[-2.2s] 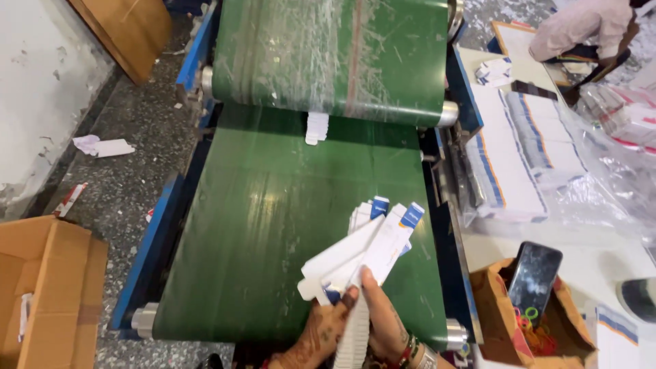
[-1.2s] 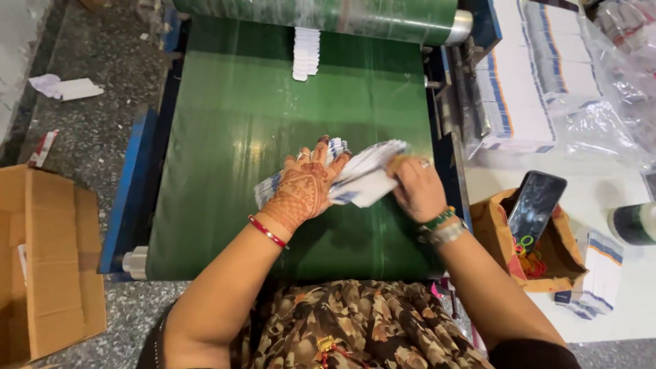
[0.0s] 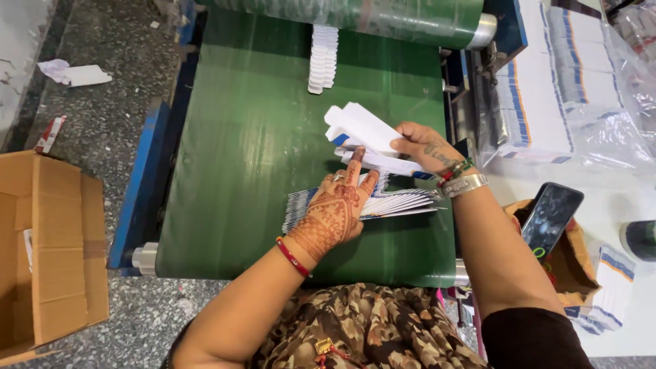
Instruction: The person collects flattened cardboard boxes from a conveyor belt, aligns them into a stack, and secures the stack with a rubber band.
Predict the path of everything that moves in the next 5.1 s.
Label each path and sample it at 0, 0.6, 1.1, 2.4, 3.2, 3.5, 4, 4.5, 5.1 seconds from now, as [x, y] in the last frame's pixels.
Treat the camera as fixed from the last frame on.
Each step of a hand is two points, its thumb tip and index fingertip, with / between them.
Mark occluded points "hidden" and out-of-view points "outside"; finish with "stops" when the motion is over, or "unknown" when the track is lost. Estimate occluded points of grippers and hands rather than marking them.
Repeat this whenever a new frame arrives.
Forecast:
stack of flattened white and blue cartons: [359, 200] [356, 203] [356, 209] [311, 210] [332, 197] [340, 206] [335, 185] [351, 217] [338, 171]
yellow-green rubber band: hidden hidden hidden hidden hidden [381, 174] [387, 190] [393, 207] [369, 234]
left hand: [356, 222]/[373, 170] [355, 227]/[368, 174] [356, 236]/[371, 182] [302, 217]/[268, 162] [325, 227]/[309, 164] [321, 228]/[317, 174] [324, 208]/[316, 173] [362, 247]/[362, 211] [352, 182]/[347, 155]
right hand: [391, 145]/[392, 147] [362, 158]/[360, 157] [367, 171]/[360, 169] [339, 235]/[336, 183] [342, 227]/[366, 159] [351, 235]/[369, 166] [368, 210]/[386, 162] [446, 173]/[411, 179] [363, 322]/[354, 253]

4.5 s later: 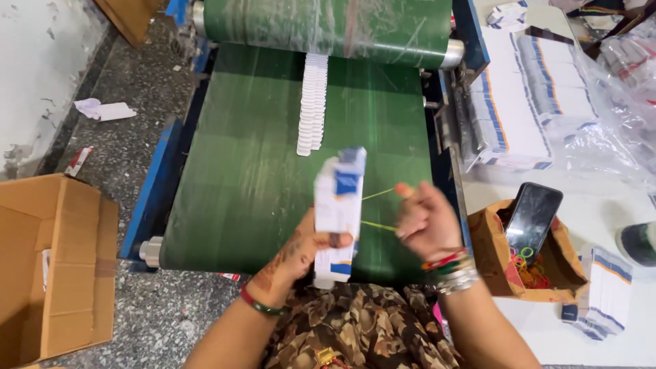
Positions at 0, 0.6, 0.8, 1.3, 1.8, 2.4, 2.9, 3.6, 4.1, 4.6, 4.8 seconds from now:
stack of flattened white and blue cartons: [339, 215] [331, 175] [331, 174] [367, 179] [351, 220] [370, 256] outside [623, 270] [614, 217] stops
yellow-green rubber band: [381, 210] [352, 224] [353, 231] hidden hidden hidden hidden hidden hidden hidden hidden
left hand: [349, 241]/[351, 213] [339, 181]/[337, 161] [323, 160]/[337, 156] [359, 216]/[341, 166] [337, 253]/[313, 190] [301, 238]/[286, 195] [228, 205]/[231, 200] [226, 226]/[220, 208] [239, 248]/[234, 229] [282, 255]/[277, 234] [279, 257]/[272, 237]
right hand: [428, 178]/[397, 184] [346, 307]/[338, 242] [352, 291]/[353, 239] [408, 257]/[403, 235] [371, 249]/[387, 183] [395, 277]/[409, 225] [629, 319]/outside [579, 284]/[624, 301] [560, 275]/[564, 272] [529, 276]/[530, 281] [530, 272]/[532, 279]

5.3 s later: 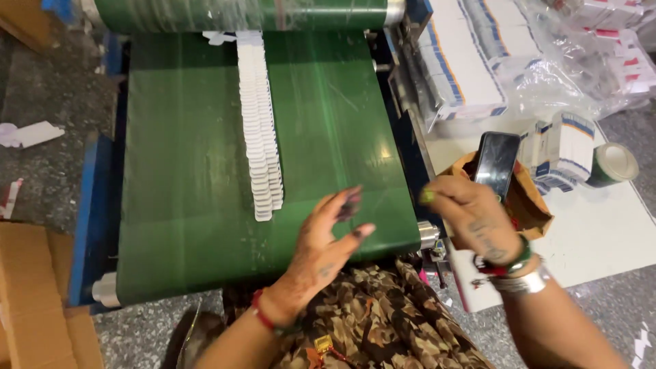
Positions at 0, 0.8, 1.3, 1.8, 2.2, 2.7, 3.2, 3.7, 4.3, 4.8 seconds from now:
stack of flattened white and blue cartons: [259, 128] [259, 128] [259, 128] [259, 128] [259, 128] [264, 89] [290, 139] [332, 226] [330, 168] [310, 175]
green rubber band: [426, 197] [346, 221] [331, 235] [319, 243] [318, 224] hidden hidden hidden hidden hidden
left hand: [366, 233]/[355, 194] [342, 237]/[335, 210] [324, 228]/[318, 227] [306, 232]/[302, 226] [255, 234]/[245, 214] [244, 63]/[265, 66] [289, 133]/[276, 125] [333, 232]/[311, 194] [319, 197]/[298, 148] [311, 207]/[297, 154]
right hand: [436, 200]/[430, 199] [359, 226]/[355, 224] [343, 244]/[339, 242] [350, 252]/[342, 260] [314, 196]/[308, 192] [279, 50]/[247, 79] [293, 109]/[278, 118] [330, 247]/[312, 233] [366, 201]/[366, 161] [320, 187]/[341, 138]

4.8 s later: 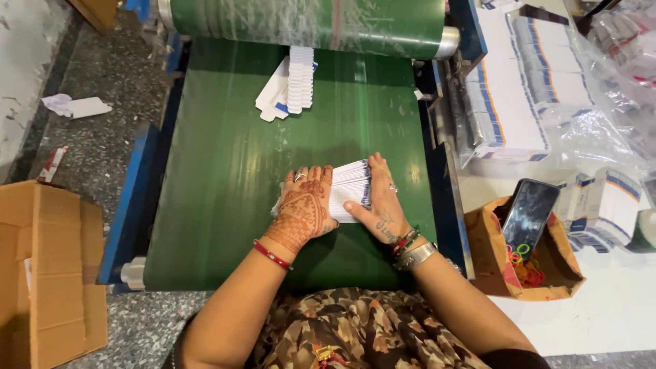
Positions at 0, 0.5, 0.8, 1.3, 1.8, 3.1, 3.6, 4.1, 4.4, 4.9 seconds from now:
stack of flattened white and blue cartons: [340, 192] [347, 217] [343, 227] [339, 192] [316, 197] [347, 233] [628, 319] [582, 321] stops
small bunch of loose flat cartons: [274, 92] [274, 92] [274, 92] [274, 92] [274, 92] [271, 113] [284, 144] [334, 252] [348, 232] [343, 212]
green rubber band: hidden hidden [378, 220] [364, 239] [361, 249] hidden hidden hidden hidden hidden
left hand: [335, 222]/[328, 168] [351, 239]/[358, 212] [351, 253]/[347, 221] [352, 205]/[343, 185] [319, 184]/[329, 178] [278, 130]/[247, 117] [275, 153]/[268, 147] [319, 284]/[321, 255] [321, 273]/[319, 240] [319, 239]/[319, 208]
right hand: [347, 203]/[374, 158] [420, 197]/[384, 203] [419, 193]/[390, 194] [358, 322]/[345, 260] [370, 304]/[360, 261] [367, 261]/[357, 201] [597, 301]/[650, 297] [428, 247]/[424, 221] [361, 250]/[364, 234] [419, 231]/[395, 216]

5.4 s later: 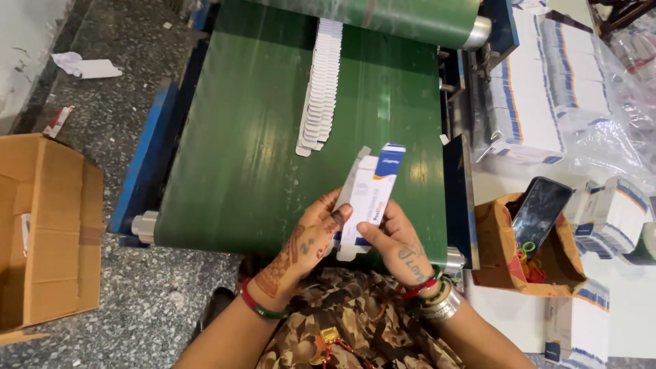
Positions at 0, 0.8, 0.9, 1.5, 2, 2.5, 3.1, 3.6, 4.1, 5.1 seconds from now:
stack of flattened white and blue cartons: [321, 88] [321, 88] [321, 88] [321, 88] [339, 97] [329, 80] [333, 86] [326, 103] [325, 93] [336, 103]
small bunch of loose flat cartons: [367, 200] [364, 184] [395, 174] [351, 182] [332, 168] hidden hidden hidden hidden hidden
left hand: [343, 210]/[354, 196] [348, 206]/[352, 196] [318, 195]/[323, 183] [292, 153]/[298, 153] [329, 133]/[329, 122] [316, 99]/[311, 83] [317, 104]/[310, 91] [319, 116]/[302, 94] [322, 116]/[307, 95] [323, 57]/[332, 61]
right hand: [363, 225]/[360, 206] [360, 211]/[369, 199] [389, 199]/[399, 194] [359, 194]/[366, 160] [340, 145]/[337, 117] [327, 100]/[343, 87] [329, 106]/[345, 90] [325, 114]/[335, 97] [330, 116]/[334, 99] [350, 47]/[330, 59]

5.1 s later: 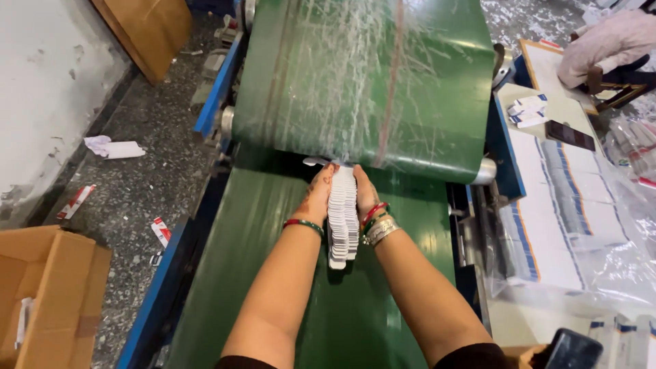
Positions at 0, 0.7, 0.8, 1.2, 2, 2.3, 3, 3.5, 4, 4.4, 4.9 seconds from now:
stack of flattened white and blue cartons: [342, 215] [349, 273] [349, 292] [380, 328] [341, 278] [347, 282] [251, 319] [255, 327] [388, 368] outside [376, 340]
left hand: [332, 165]/[340, 169] [342, 255]/[341, 241] [342, 270]/[344, 254] outside/[335, 281] [349, 306]/[340, 249] [341, 303]/[342, 257] [250, 354]/[259, 317] [243, 367]/[256, 344] outside outside outside/[345, 311]
right hand: [357, 167]/[338, 174] [351, 252]/[344, 247] [353, 288]/[348, 275] [371, 352]/[380, 296] [355, 294]/[381, 252] [411, 317]/[422, 283] outside outside outside/[427, 368] [428, 324]/[436, 315] outside/[455, 320]

